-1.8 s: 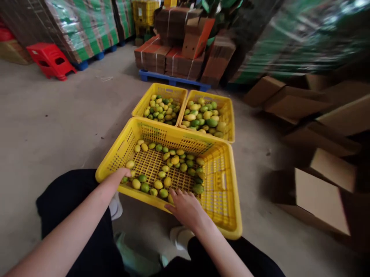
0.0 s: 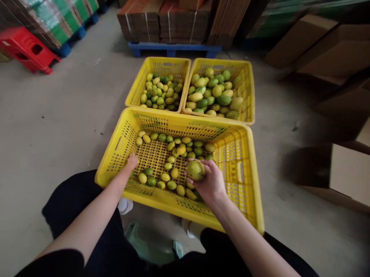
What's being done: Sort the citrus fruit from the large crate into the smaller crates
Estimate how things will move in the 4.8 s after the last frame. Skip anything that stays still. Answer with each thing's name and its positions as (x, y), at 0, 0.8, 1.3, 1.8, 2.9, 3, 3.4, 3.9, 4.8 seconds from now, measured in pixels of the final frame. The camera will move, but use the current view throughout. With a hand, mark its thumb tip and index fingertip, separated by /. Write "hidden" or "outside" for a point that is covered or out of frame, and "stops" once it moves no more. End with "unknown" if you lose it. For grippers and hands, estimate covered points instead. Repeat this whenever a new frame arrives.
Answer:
large green-yellow citrus: hidden (159, 178) (147, 158) (155, 161) (157, 167) (157, 167) (157, 168) (154, 159) (163, 175)
blemished yellow-green citrus: (195, 170) (200, 155) (188, 153) (190, 152) (184, 158) (182, 160) (183, 158) (188, 151) hidden
left hand: (142, 161)/(140, 157) (165, 193)/(163, 163) (153, 176)/(144, 145) (147, 163)/(157, 151) (157, 153)/(164, 160) (159, 152)/(167, 166) (160, 163)/(162, 156) (154, 174)/(159, 147) (167, 189)/(167, 156)
right hand: (199, 160)/(191, 159) (177, 189)/(192, 159) (167, 188)/(179, 159) (184, 193)/(190, 169) (179, 164)/(176, 169) (179, 160)/(175, 171) (180, 163)/(178, 169) (177, 182)/(193, 167) (177, 171)/(168, 160)

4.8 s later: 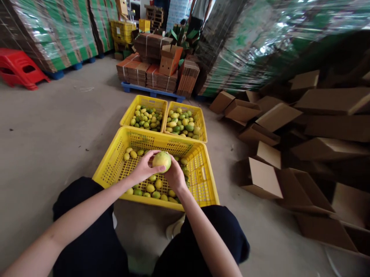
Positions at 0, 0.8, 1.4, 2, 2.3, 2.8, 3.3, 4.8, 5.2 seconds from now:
large green-yellow citrus: (162, 162) (175, 165) (177, 159) (174, 161) (174, 164) (173, 166) (170, 159) (168, 161) (168, 169)
blemished yellow-green citrus: hidden (159, 158) (160, 157) (155, 156) (148, 154) (147, 156) (148, 156) (154, 158) (154, 165)
left hand: (166, 167)/(162, 153) (164, 169)/(162, 153) (163, 166)/(163, 150) (153, 150)/(158, 152) (150, 145)/(154, 151) (149, 146)/(152, 149) (147, 149)/(155, 151) (158, 154)/(158, 149) (156, 154)/(158, 159)
right hand: (170, 157)/(163, 155) (179, 158)/(170, 158) (166, 160)/(176, 151) (178, 153)/(175, 154) (176, 153)/(174, 156) (177, 152)/(168, 155) (175, 156)/(169, 156) (162, 164)/(166, 156) (170, 156)/(167, 159)

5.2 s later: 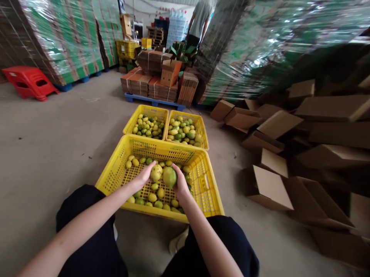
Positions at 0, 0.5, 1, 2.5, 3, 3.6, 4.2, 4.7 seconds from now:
large green-yellow citrus: (169, 176) (171, 171) (171, 164) (169, 170) (172, 174) (175, 164) (171, 170) (172, 167)
blemished yellow-green citrus: (156, 172) (153, 165) (156, 160) (156, 164) (156, 170) (155, 161) (155, 165) (159, 162)
left hand: (158, 161)/(160, 166) (151, 160)/(159, 163) (161, 168)/(160, 156) (159, 163)/(159, 162) (159, 158)/(165, 168) (160, 169)/(156, 155) (157, 157)/(159, 165) (162, 161)/(161, 154)
right hand: (171, 163)/(168, 166) (172, 163)/(168, 165) (166, 170)/(178, 159) (164, 172)/(170, 165) (175, 162)/(173, 166) (170, 170)/(177, 158) (171, 164)/(167, 167) unknown

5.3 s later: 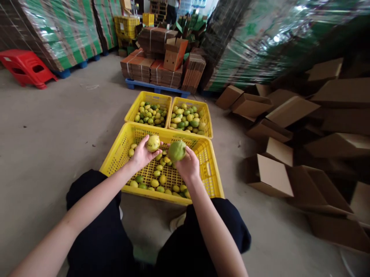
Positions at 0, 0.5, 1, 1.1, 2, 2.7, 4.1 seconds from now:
large green-yellow citrus: (177, 151) (176, 159) (173, 154) (173, 153) (174, 148) (176, 150) (198, 152)
blemished yellow-green citrus: (153, 143) (155, 148) (160, 148) (161, 147) (161, 141) (160, 146) (157, 130)
left hand: (151, 134)/(158, 138) (153, 138)/(162, 140) (161, 142)/(162, 142) (162, 144)/(161, 139) (158, 142)/(158, 138) (165, 154)/(163, 139) (158, 129)/(158, 139)
right hand: (183, 146)/(178, 145) (179, 146)/(170, 148) (175, 145)/(172, 148) (176, 145)/(175, 147) (175, 150)/(178, 143) (168, 155)/(180, 144) (205, 140)/(193, 142)

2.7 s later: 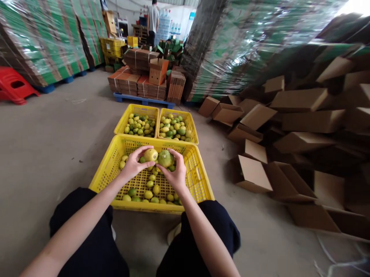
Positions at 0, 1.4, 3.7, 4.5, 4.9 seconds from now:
large green-yellow citrus: (165, 158) (185, 158) hidden hidden hidden
blemished yellow-green citrus: (151, 155) (147, 141) hidden hidden hidden
small yellow citrus: hidden hidden hidden (146, 166) (140, 162)
left hand: (155, 163)/(153, 149) (148, 140)/(148, 149) (138, 184)/(140, 177) (146, 169)/(148, 159) (139, 166)/(141, 157)
right hand: (159, 164)/(169, 152) (191, 147)/(180, 149) (171, 176)/(173, 174) (152, 169)/(150, 169) (161, 170)/(156, 168)

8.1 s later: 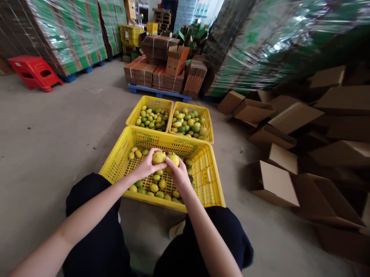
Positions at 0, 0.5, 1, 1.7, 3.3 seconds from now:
small yellow citrus: (158, 158) (161, 153) (151, 157) (151, 155) (148, 156)
left hand: (166, 163)/(162, 153) (161, 153)/(160, 151) (154, 148)/(158, 154) (149, 150)/(156, 151) (152, 145)/(152, 150)
right hand: (166, 157)/(168, 155) (178, 150)/(173, 154) (174, 156)/(170, 152) (170, 151)/(168, 155) (168, 157)/(169, 158)

